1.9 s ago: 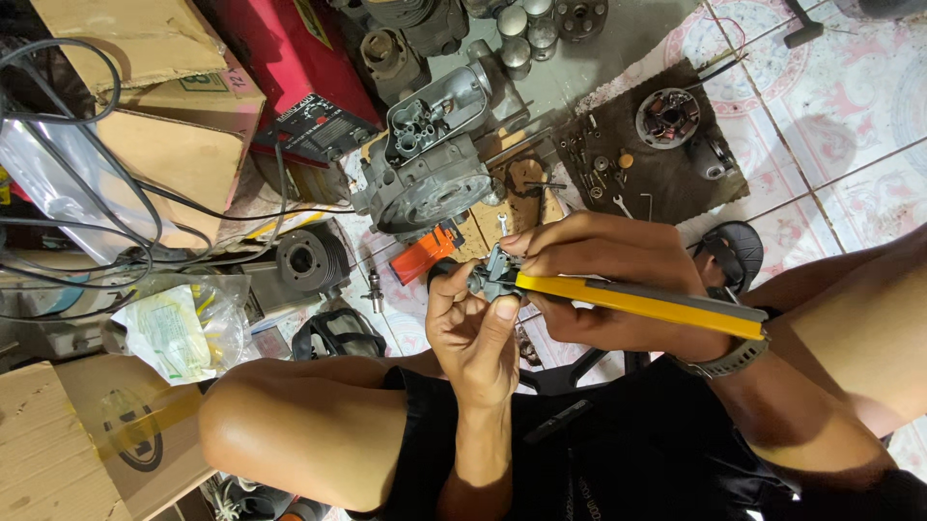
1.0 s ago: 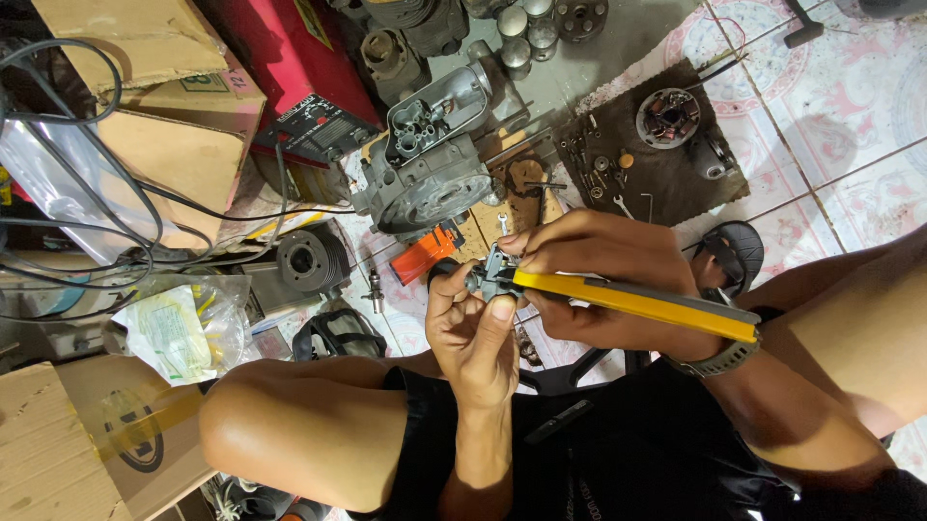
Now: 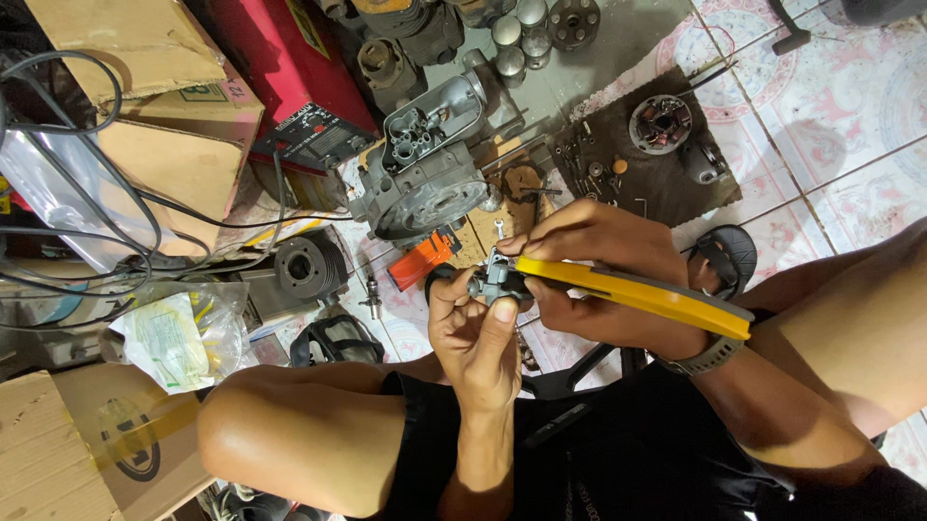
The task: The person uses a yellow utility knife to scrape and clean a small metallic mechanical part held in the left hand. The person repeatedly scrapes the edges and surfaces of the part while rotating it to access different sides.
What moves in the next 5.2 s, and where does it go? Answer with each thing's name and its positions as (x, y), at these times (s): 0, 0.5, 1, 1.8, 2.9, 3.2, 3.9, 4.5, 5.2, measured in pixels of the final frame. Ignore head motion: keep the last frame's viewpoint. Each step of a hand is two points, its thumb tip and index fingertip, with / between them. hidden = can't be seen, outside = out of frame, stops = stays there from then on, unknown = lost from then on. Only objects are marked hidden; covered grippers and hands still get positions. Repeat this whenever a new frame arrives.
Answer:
yellow utility knife: (634, 292) (628, 293) (628, 291) (627, 297) (633, 295) (634, 295) (636, 292) (644, 313) (666, 301)
left hand: (506, 307)/(472, 288) (500, 308)/(468, 291) (504, 306)/(470, 288) (503, 307)/(466, 291) (499, 310)/(468, 289) (498, 311)/(467, 290) (479, 306)/(473, 274) stops
right hand: (523, 279)/(526, 253) (517, 283)/(522, 260) (522, 283)/(529, 257) (520, 288)/(522, 266) (526, 288)/(532, 260) (527, 290)/(533, 257) (526, 278)/(533, 253) (543, 289)/(532, 275) (555, 286)/(549, 267)

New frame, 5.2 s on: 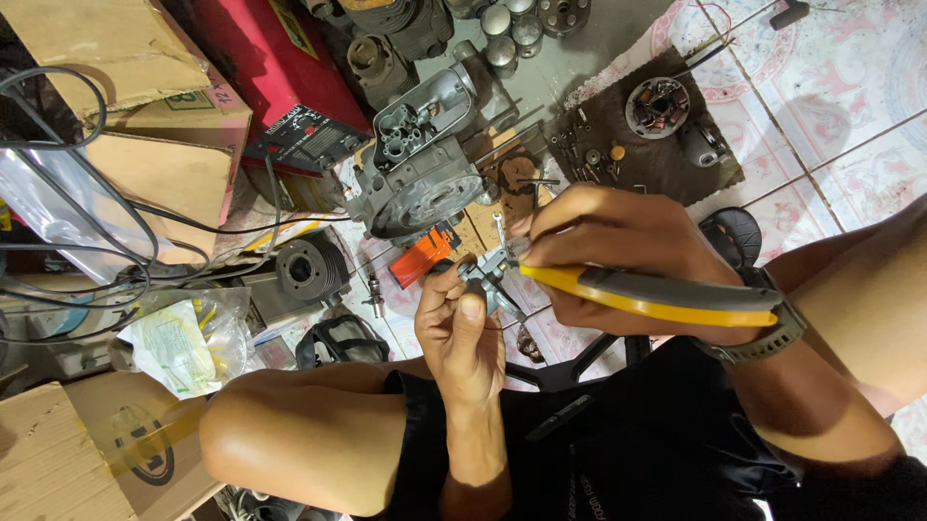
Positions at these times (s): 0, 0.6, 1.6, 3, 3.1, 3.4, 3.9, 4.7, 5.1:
yellow utility knife: (647, 295) (642, 299) (640, 291) (668, 273) (668, 275) (681, 252) (657, 250) (643, 258) (640, 269)
left hand: (473, 303)/(461, 271) (472, 303)/(463, 276) (468, 301)/(470, 271) (458, 286)/(484, 269) (459, 285)/(486, 267) (457, 280)/(487, 245) (455, 279)/(485, 243) (446, 285)/(476, 239) (446, 288)/(478, 239)
right hand: (536, 283)/(527, 265) (540, 286)/(525, 266) (537, 283)/(520, 274) (542, 278)/(533, 264) (541, 277)/(533, 267) (544, 265)/(533, 251) (530, 273)/(529, 249) (526, 284)/(521, 261) (523, 303)/(518, 272)

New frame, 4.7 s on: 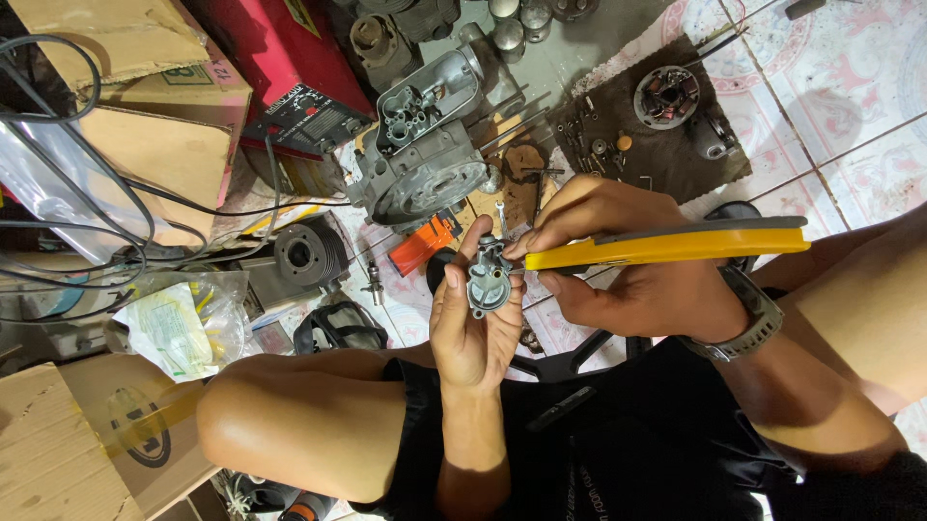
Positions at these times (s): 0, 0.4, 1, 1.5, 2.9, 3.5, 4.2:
yellow utility knife: (663, 245) (659, 257) (669, 245) (667, 244) (650, 252) (650, 249) (646, 264)
left hand: (452, 271)/(482, 225) (452, 273)/(485, 224) (464, 282)/(487, 235) (464, 285)/(487, 238) (472, 291)/(484, 246) (477, 293)/(488, 252) (478, 288)/(482, 245)
right hand: (538, 269)/(534, 246) (535, 289)/(530, 257) (541, 270)/(534, 238) (540, 269)/(536, 235) (520, 261)/(532, 236) stops

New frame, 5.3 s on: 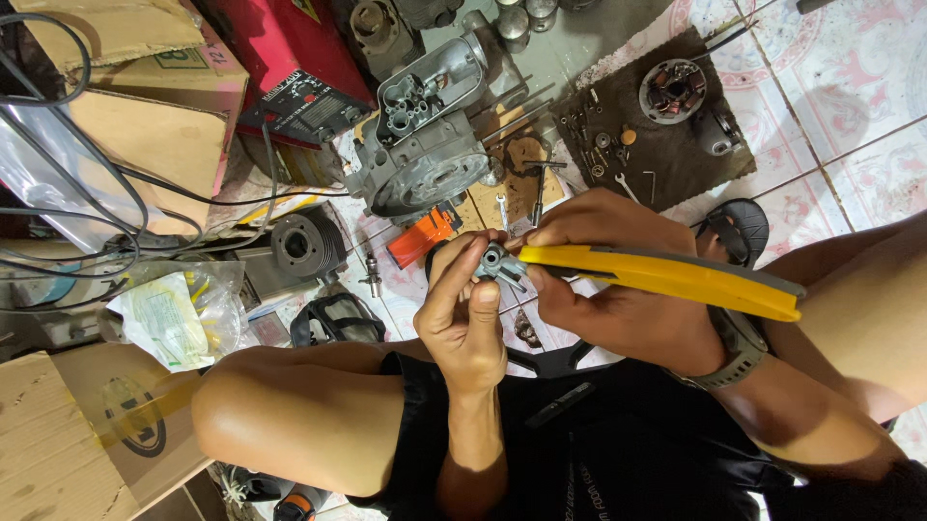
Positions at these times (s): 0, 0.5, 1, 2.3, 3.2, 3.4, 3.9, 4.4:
yellow utility knife: (659, 274) (665, 251) (674, 260) (666, 276) (668, 260) (667, 252) (657, 274) (657, 277)

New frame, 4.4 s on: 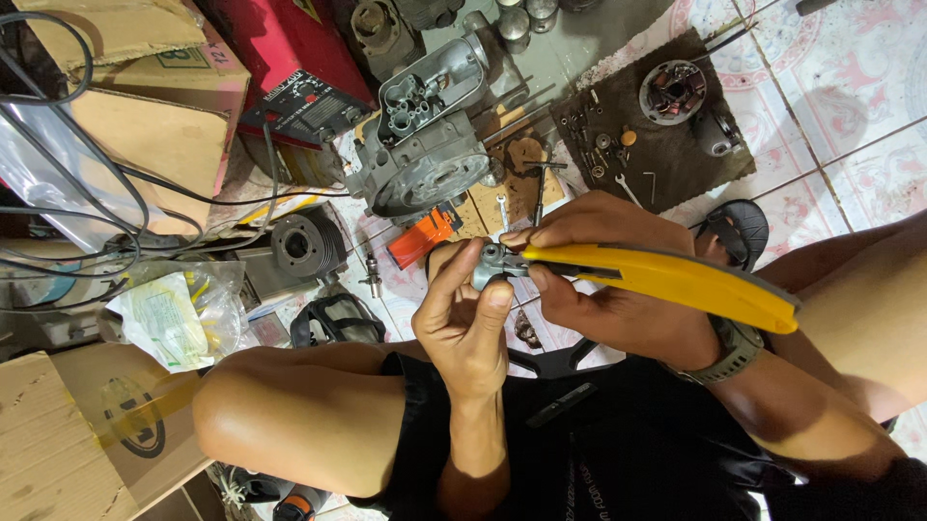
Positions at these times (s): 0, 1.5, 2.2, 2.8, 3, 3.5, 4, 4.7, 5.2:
yellow utility knife: (659, 275) (639, 267) (651, 254) (663, 249) (656, 261) (668, 264) (670, 259) (655, 253) (641, 266)
left hand: (503, 291)/(474, 248) (520, 278)/(480, 246) (523, 279)/(480, 246) (531, 285)/(484, 250) (529, 284)/(485, 251) (529, 292)/(486, 249) (526, 295)/(486, 242) (525, 293)/(489, 242) (526, 281)/(479, 243)

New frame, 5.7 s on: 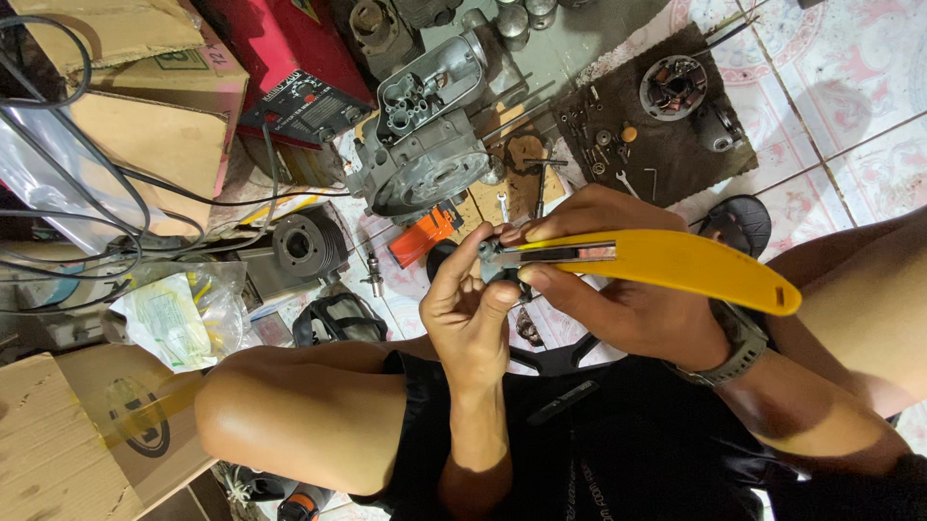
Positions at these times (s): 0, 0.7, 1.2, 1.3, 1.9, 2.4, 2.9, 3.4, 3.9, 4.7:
yellow utility knife: (655, 258) (624, 270) (636, 239) (636, 247) (635, 266) (597, 330) (590, 356) (581, 366) (587, 369) (622, 311)
small gray metal carburetor part: (495, 260) (496, 257) (491, 261) (490, 261) (496, 254) (478, 263) (475, 263) (474, 265) (476, 264) (481, 262)
left hand: (512, 290)/(479, 232) (520, 271)/(477, 233) (517, 273)/(469, 243) (517, 276)/(467, 242) (514, 276)/(476, 234) (501, 290)/(456, 270) (501, 307)/(452, 280) (499, 324)/(451, 277) (493, 293)/(452, 276) (497, 283)/(455, 267)
right hand: (529, 274)/(528, 239) (521, 272)/(528, 242) (525, 257)/(529, 229) (523, 260)/(524, 233) (522, 264)/(529, 229) (503, 302)/(513, 255) (500, 315)/(517, 272) (501, 330)/(514, 283) (504, 333)/(515, 285) (506, 302)/(514, 260)

